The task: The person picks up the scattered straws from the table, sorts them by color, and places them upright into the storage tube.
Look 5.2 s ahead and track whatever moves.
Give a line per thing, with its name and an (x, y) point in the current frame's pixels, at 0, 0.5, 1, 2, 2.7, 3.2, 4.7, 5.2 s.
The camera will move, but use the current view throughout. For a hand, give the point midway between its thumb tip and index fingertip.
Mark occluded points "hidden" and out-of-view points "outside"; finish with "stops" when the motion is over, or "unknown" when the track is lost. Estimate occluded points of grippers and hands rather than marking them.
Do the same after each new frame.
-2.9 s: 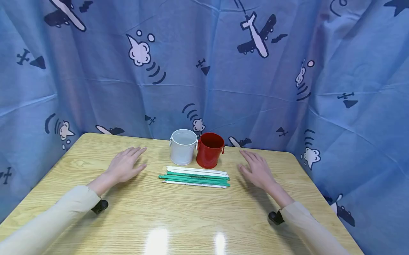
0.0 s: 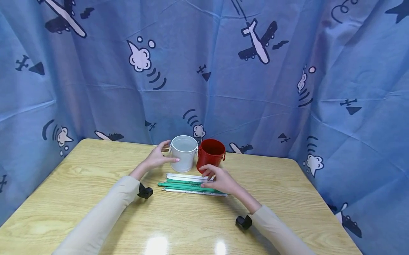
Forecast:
green wrapped straw: (192, 186) (192, 186) (192, 186) (194, 187) (200, 174) (197, 164) (184, 121) (184, 128)
right hand: (208, 177) (205, 184) (204, 186) (203, 188) (211, 179) (207, 168) (192, 127) (191, 132)

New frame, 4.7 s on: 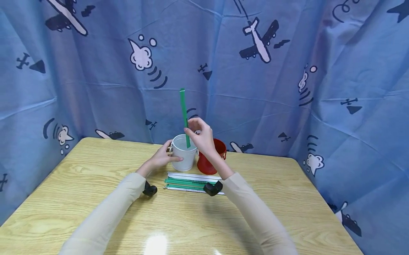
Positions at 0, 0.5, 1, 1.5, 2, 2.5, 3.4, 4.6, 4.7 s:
green wrapped straw: (185, 120) (185, 127) (182, 131) (177, 138) (182, 137) stops
right hand: (193, 126) (192, 131) (190, 135) (188, 137) (189, 141) (195, 150) (201, 173) (203, 188) (204, 188)

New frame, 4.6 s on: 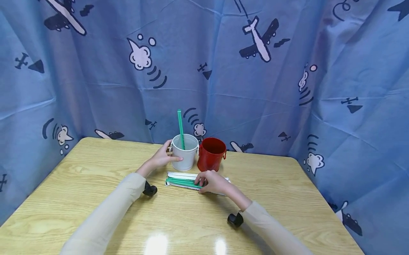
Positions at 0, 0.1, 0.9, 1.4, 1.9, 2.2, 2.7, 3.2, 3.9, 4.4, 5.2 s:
green wrapped straw: (197, 186) (197, 186) (204, 175) (203, 158) (198, 139) (194, 131) (191, 118) (183, 126) (179, 134) stops
right hand: (204, 188) (204, 188) (208, 176) (207, 157) (202, 139) (199, 130) (197, 118) (190, 123) (185, 133) (186, 135) (191, 141)

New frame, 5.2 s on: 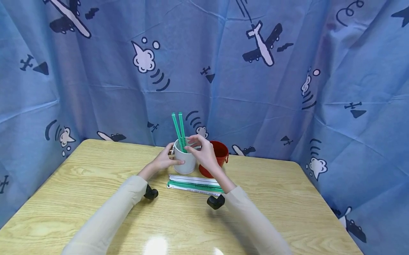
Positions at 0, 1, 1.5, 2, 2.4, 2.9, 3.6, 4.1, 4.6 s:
green wrapped straw: hidden (198, 186) (198, 186) (198, 186) (199, 186) (199, 185) (203, 177) (207, 162) (203, 135)
right hand: (193, 143) (204, 171) (205, 182) (205, 187) (205, 187) (204, 187) (210, 178) (213, 162) (210, 137)

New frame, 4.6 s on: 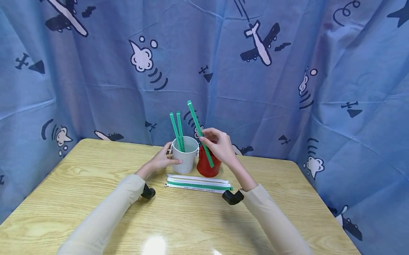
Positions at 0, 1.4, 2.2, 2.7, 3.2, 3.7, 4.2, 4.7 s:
green wrapped straw: (201, 135) (188, 130) (183, 137) stops
right hand: (207, 136) (195, 131) (196, 138) (198, 149) (202, 167) (203, 180) (205, 186) (204, 187)

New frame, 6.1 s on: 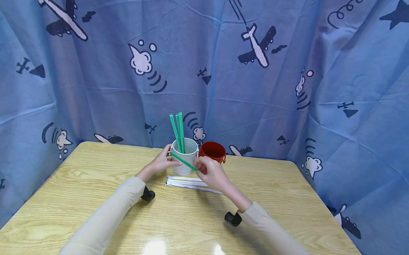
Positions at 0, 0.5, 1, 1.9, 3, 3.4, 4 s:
green wrapped straw: (197, 170) (195, 156) (193, 140) (186, 133) (189, 138) stops
right hand: (203, 170) (200, 154) (199, 139) (193, 132) (197, 136) (198, 138) (213, 142)

